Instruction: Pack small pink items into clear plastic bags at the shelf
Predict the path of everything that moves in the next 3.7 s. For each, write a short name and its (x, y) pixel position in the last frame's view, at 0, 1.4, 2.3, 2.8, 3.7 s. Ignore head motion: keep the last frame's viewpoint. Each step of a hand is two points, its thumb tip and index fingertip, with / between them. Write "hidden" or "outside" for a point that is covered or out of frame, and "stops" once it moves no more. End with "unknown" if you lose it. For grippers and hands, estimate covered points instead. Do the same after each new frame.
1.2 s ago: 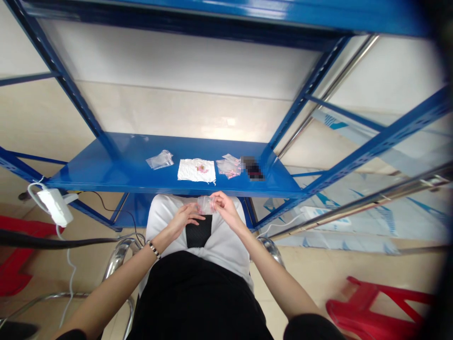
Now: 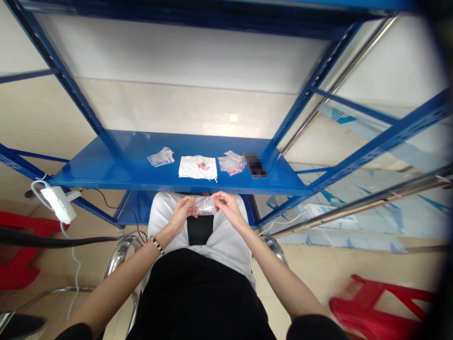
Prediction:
clear plastic bag with pink items: (202, 205) (199, 201) (203, 202) (190, 190) (190, 162)
left hand: (194, 199)/(195, 202) (189, 194)/(190, 197) (193, 196)/(197, 199) (180, 184)/(184, 187) (181, 154)/(184, 160)
right hand: (213, 199)/(212, 199) (210, 204)/(207, 201) (208, 206)/(206, 199) (218, 189)/(216, 190) (206, 157)/(200, 153)

